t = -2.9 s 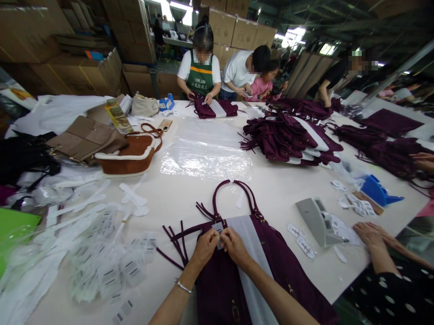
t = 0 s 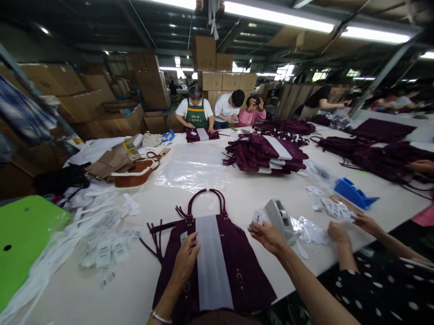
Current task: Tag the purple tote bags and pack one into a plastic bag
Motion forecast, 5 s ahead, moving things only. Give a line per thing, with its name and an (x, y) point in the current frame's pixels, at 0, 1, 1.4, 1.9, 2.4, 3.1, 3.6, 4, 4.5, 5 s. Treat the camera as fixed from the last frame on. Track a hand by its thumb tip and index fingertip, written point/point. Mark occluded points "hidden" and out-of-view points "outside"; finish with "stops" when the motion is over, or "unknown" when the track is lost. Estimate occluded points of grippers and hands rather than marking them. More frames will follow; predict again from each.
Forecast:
white hang tag with string: (258, 218) (208, 223) (196, 246) (191, 227) (194, 220) hidden hidden hidden hidden (189, 223)
left hand: (198, 245)/(197, 233) (179, 231)/(180, 237) (191, 234)/(190, 240) (182, 217)/(183, 220) (185, 217)/(188, 216) (190, 217)/(186, 219) (188, 216)/(189, 216) (186, 219)/(187, 218) (185, 218)/(184, 219) (179, 214)/(178, 217)
right hand: (252, 222)/(252, 224) (201, 227)/(201, 229) (207, 222)/(198, 238) (188, 220)/(191, 227) (193, 218)/(194, 224) (191, 218)/(193, 222) (191, 220)/(190, 221) (191, 223)/(190, 221) (191, 224)/(188, 220) (188, 218)/(187, 217)

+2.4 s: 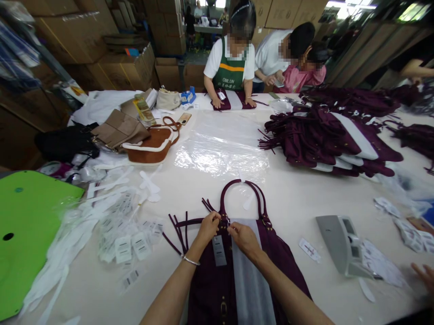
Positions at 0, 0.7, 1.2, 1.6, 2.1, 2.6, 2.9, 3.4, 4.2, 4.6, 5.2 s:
white hang tag with string: (231, 231) hidden hidden hidden hidden (226, 235) (222, 232) (225, 218) (213, 228) (215, 224) (214, 222)
left hand: (218, 221)/(221, 220) (224, 223)/(219, 225) (222, 221)/(222, 220) (217, 222)/(219, 222) (216, 222)/(216, 223) (212, 220)/(210, 222) (212, 225)/(213, 227) (212, 228)/(213, 230) (210, 216)/(209, 221) (212, 222)/(211, 224) (208, 220)/(207, 224)
right hand: (230, 228)/(230, 234) (226, 225)/(227, 230) (226, 228)/(223, 226) (226, 232)/(223, 226) (226, 233)/(221, 224) (224, 227)/(221, 223) (224, 226)/(222, 221) (223, 221)/(221, 218) (213, 226)/(212, 218) (213, 220)/(214, 221) (223, 223)/(222, 217)

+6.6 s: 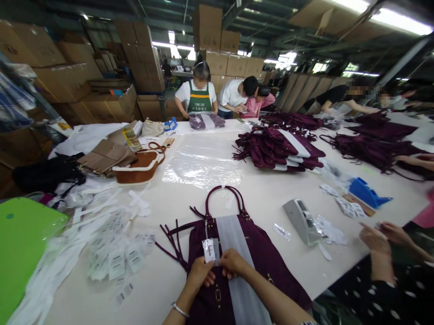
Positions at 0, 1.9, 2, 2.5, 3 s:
grey barcode tag: (216, 250) (270, 273) (265, 271) (234, 270) (216, 268)
left hand: (215, 260)/(213, 265) (191, 305)/(187, 306) (193, 307)/(188, 307) (193, 315)/(200, 306) (193, 305)/(208, 311)
right hand: (221, 261)/(222, 268) (312, 205)/(306, 206) (320, 199)/(315, 198) (294, 254)/(292, 258) (265, 306)/(262, 288)

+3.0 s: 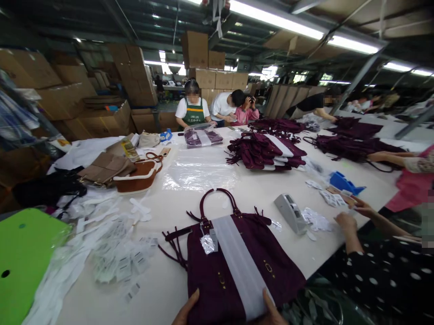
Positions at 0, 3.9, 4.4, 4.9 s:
purple tote bag with white paper band: (237, 264) (210, 245) (227, 239) (227, 239)
right hand: (260, 283)/(258, 272) (213, 244)/(215, 229) (206, 246)/(205, 237) (203, 231)/(203, 225)

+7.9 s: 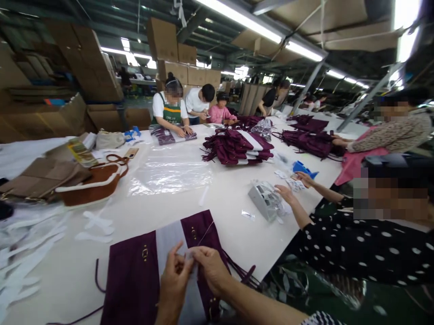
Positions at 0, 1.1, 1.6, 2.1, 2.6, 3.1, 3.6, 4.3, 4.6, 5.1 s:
purple tote bag with white paper band: (170, 271) (170, 271) (170, 271) (170, 271) (175, 282) (183, 275) (189, 278) (187, 267) (183, 263) (179, 269)

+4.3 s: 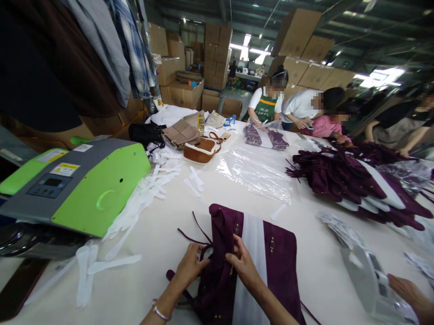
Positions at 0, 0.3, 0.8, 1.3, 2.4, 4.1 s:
purple tote bag with white paper band: (251, 269) (254, 264) (251, 267) (257, 271) (238, 257) (247, 226)
left hand: (209, 259)/(205, 251) (223, 242)/(229, 240) (232, 247)/(228, 232) (227, 269)/(229, 264) (206, 229)/(199, 219) unknown
right hand: (226, 254)/(228, 235) (230, 258)/(232, 239) (226, 226)/(226, 206) (271, 226)/(268, 221) (229, 252)/(228, 235) (265, 227)/(267, 218)

